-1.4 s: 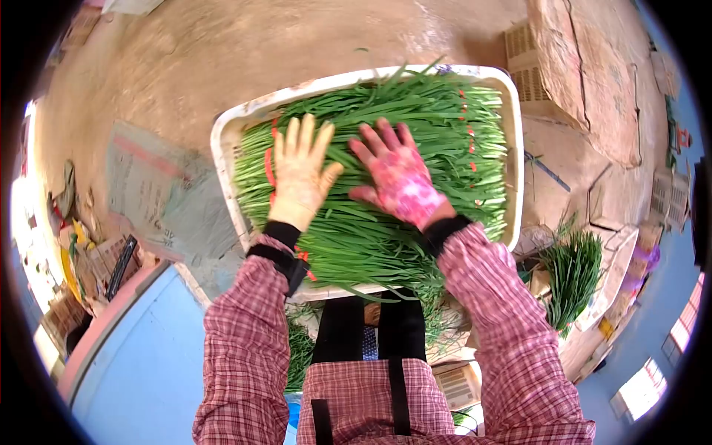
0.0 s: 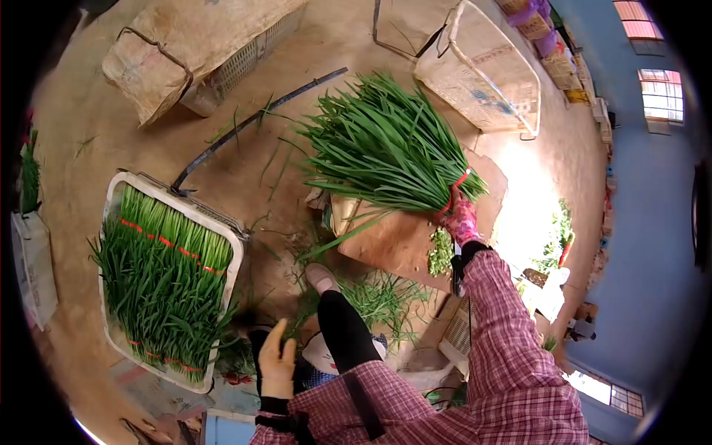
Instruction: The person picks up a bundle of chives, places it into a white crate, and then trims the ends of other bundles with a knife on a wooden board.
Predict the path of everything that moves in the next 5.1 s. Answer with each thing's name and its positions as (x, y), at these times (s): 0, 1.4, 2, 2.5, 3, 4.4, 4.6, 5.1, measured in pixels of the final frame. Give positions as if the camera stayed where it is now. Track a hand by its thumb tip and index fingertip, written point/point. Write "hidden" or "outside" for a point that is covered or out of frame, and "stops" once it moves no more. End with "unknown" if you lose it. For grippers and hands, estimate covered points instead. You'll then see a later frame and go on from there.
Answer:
bundle of chives with red band: (395, 154) (123, 373) (139, 366) (135, 363) (125, 367) (101, 305) (101, 305) (109, 302)
left hand: (290, 342)/(282, 323) (143, 380)/(145, 363) (161, 380)/(170, 365) (160, 373)/(166, 365) (154, 386)/(141, 375) (117, 320)/(94, 301) (116, 319)/(94, 300) (121, 316)/(103, 298)
right hand: (436, 213)/(455, 186) (174, 381)/(168, 364) (174, 376)/(172, 361) (171, 380)/(168, 364) (185, 403)/(176, 375) (136, 331)/(124, 309) (125, 332)/(112, 314) (122, 302)/(106, 290)

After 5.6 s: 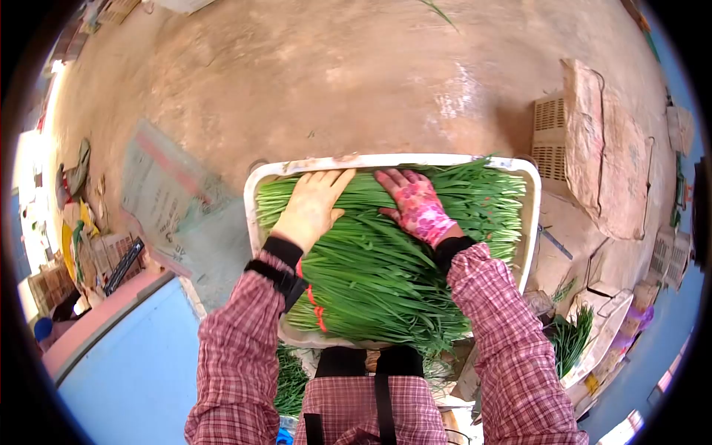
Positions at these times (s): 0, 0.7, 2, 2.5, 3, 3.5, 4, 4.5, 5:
left hand: (345, 211)/(354, 169) (392, 199)/(391, 166) (355, 220)/(348, 184) (396, 232)/(400, 184) (397, 224)/(400, 178) (396, 223)/(401, 180) (402, 293)/(415, 258) (381, 355)/(410, 330) (400, 334)/(426, 313)
right hand: (381, 209)/(381, 172) (426, 200)/(421, 172) (380, 227)/(369, 185) (427, 216)/(425, 175) (430, 214)/(425, 185) (441, 255)/(442, 250) (422, 312)/(417, 282) (406, 357)/(397, 345) (419, 330)/(414, 324)

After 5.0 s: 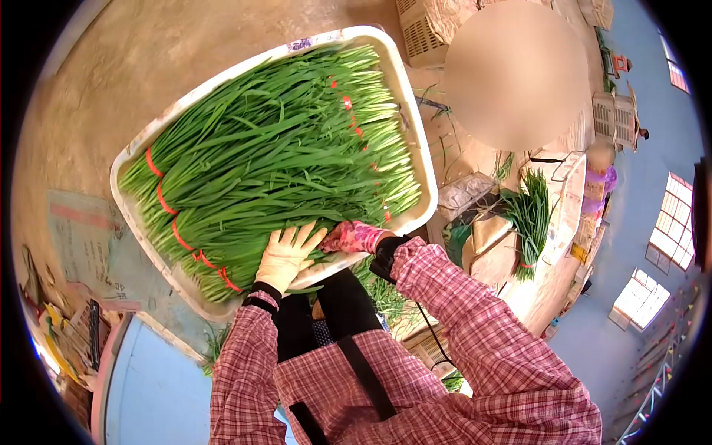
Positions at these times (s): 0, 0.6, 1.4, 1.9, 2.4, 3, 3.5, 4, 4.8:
left hand: (312, 262)/(323, 227) (307, 269)/(317, 234) (295, 274)/(298, 242) (298, 281)/(294, 252) (299, 219)/(273, 185) (290, 217)/(268, 180) (298, 225)/(278, 191) (325, 239)/(324, 194) (287, 314)/(297, 310)
right hand: (326, 249)/(323, 246) (348, 258)/(338, 253) (306, 269)/(297, 264) (247, 213)/(227, 175) (256, 128)/(233, 107) (258, 146)/(236, 122) (247, 158)/(229, 128) (348, 267)/(341, 258) (351, 287)/(355, 277)

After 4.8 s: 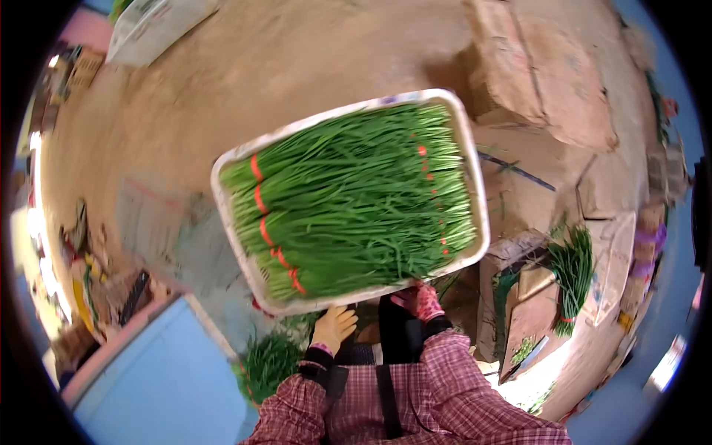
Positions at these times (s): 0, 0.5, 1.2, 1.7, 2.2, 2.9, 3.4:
left hand: (337, 305)/(346, 307) (319, 175)/(296, 142) (320, 161)/(306, 132) (319, 164)/(308, 130) (371, 205)/(368, 172) (400, 270)/(410, 238) (339, 300)/(354, 303)
right hand: (399, 295)/(404, 288) (330, 175)/(322, 141) (327, 161)/(317, 137) (325, 161)/(317, 135) (391, 230)/(384, 201) (476, 249)/(487, 228) (456, 264)/(443, 270)

